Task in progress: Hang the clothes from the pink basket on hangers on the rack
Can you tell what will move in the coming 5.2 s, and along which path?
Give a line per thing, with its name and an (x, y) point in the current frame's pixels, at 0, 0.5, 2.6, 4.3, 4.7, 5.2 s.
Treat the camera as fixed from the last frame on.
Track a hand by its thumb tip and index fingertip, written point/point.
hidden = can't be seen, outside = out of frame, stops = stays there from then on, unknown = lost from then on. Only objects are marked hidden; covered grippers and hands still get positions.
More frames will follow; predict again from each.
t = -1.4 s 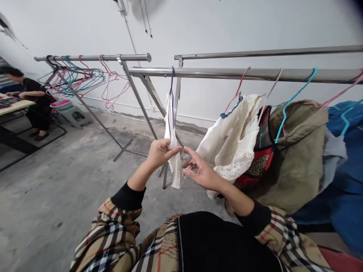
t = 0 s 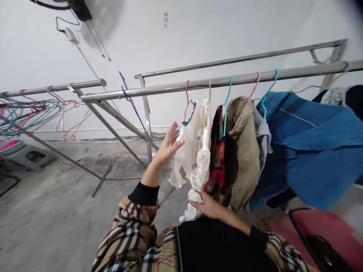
cream sleeveless top: (193, 206) (215, 209) (234, 215) (240, 215) (246, 217) (244, 221)
white top with blue trim: (185, 147) (189, 152) (225, 216) (225, 216) (231, 217) (233, 223)
cream lace top: (202, 151) (202, 151) (206, 156) (228, 210) (232, 213) (232, 220)
red and black patterned garment: (218, 151) (218, 151) (218, 151) (224, 151) (219, 164) (234, 204)
left hand: (184, 142)/(178, 123) (189, 149)/(178, 152) (200, 153)/(197, 161) (244, 155)/(236, 157) (227, 176)/(229, 183) (256, 209)/(247, 210)
right hand: (188, 203)/(188, 204) (211, 201)/(209, 204) (229, 219)/(227, 210) (246, 222)/(243, 213) (250, 216)/(247, 202) (241, 227)/(235, 203)

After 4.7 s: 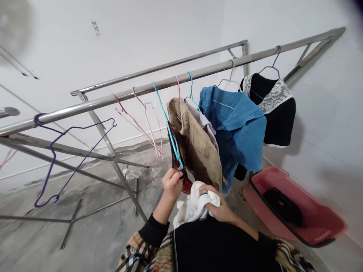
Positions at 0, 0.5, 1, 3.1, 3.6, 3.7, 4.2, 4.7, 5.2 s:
cream sleeveless top: (200, 204) (200, 207) (230, 201) outside hidden hidden hidden hidden hidden
white top with blue trim: (188, 210) (192, 214) (226, 204) outside hidden hidden hidden hidden hidden
cream lace top: (194, 204) (196, 210) (219, 207) outside (272, 184) stops
red and black patterned garment: (179, 162) (197, 194) (220, 190) outside (289, 179) (289, 179) (289, 179) hidden hidden
khaki garment: (197, 144) (197, 144) (197, 144) (197, 144) (197, 144) (197, 144) (200, 150) (195, 147) (188, 144)
light pink hanger: (179, 89) (179, 89) (179, 89) (179, 89) (179, 89) (179, 89) (179, 89) (179, 89) (184, 122)
left hand: (180, 174)/(183, 179) (204, 194)/(198, 198) (226, 191)/(226, 184) (241, 191)/(235, 187) (231, 167)/(225, 165) (216, 156)/(210, 154) (203, 122)/(195, 122) (219, 156)/(211, 154) (199, 162)/(202, 168)
right hand: (203, 202)/(200, 190) (198, 215)/(192, 195) (227, 205)/(226, 198) outside unknown

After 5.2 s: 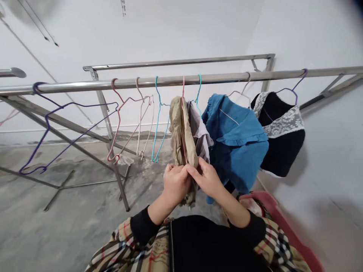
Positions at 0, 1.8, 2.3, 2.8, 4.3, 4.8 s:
khaki garment: (183, 147) (201, 173) (234, 195) (249, 200) (315, 212) (347, 223)
pale lavender garment: (200, 134) (200, 134) (200, 134) (204, 143) (258, 213) (271, 217)
light pink hanger: (184, 125) (177, 129) (215, 122) stops
left hand: (188, 169)/(189, 176) (175, 160)/(168, 155) (199, 165)/(189, 155) (221, 143)/(212, 137) (263, 203)/(259, 186) (261, 144)/(240, 121)
right hand: (187, 167)/(189, 165) (199, 165)/(197, 161) (231, 197)/(227, 199) (242, 200)/(240, 202) (278, 214)/(264, 201) unknown

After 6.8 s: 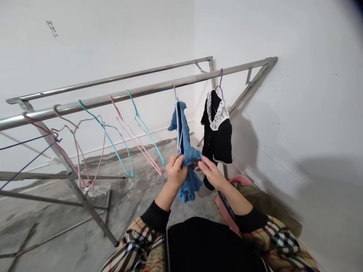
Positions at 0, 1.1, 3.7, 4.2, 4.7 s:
blue ruffled blouse: (186, 155) (187, 163) hidden hidden (251, 194)
black top with white lace collar: (217, 130) (217, 130) (223, 131) (226, 126) (229, 133)
left hand: (182, 161)/(186, 156) (184, 161)/(188, 157) (233, 117)/(220, 104) (229, 112)/(222, 115) (234, 113)/(226, 114)
right hand: (198, 162)/(191, 156) (182, 148)/(181, 134) unknown

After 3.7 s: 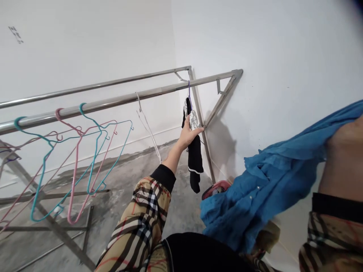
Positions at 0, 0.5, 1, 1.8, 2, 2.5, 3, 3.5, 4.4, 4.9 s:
black top with white lace collar: (193, 144) (196, 138) (197, 147) (191, 154) (190, 156) (189, 158) (191, 159) (189, 175) (167, 203) (159, 212)
purple hanger: (189, 98) (191, 100) (190, 104) (187, 103) (187, 107) (189, 115) (189, 116) (199, 109) (184, 112) (184, 112)
left hand: (203, 128)/(192, 115) (200, 124)/(195, 126) (202, 125)/(197, 125) (193, 135)/(185, 133) (190, 140)/(189, 138) (191, 148)/(193, 144) (196, 153)/(195, 150) (192, 157)/(190, 154) (188, 201)/(180, 182) (161, 222)/(157, 210)

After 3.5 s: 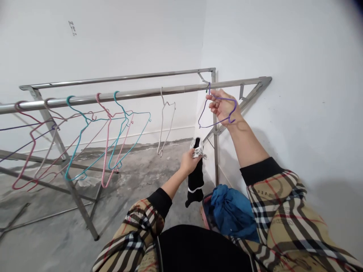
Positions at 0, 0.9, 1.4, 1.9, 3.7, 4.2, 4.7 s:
black top with white lace collar: (196, 172) (175, 192) (168, 198) (95, 241) outside outside (63, 270)
purple hanger: (20, 140) (20, 140) (20, 140) (20, 140) outside outside outside
purple hanger: (217, 111) (201, 112) stops
left hand: (201, 156)/(200, 153) (192, 196)/(187, 176) (162, 210)/(160, 198) (68, 236)/(75, 231) (3, 270)/outside (28, 260)/(31, 260) (42, 257)/(39, 257)
right hand: (215, 89)/(209, 93) (181, 182)/(179, 180) (163, 190)/(161, 185) (110, 225)/(105, 225) (83, 266)/(89, 263) (111, 250)/(109, 262) (113, 243)/(117, 254)

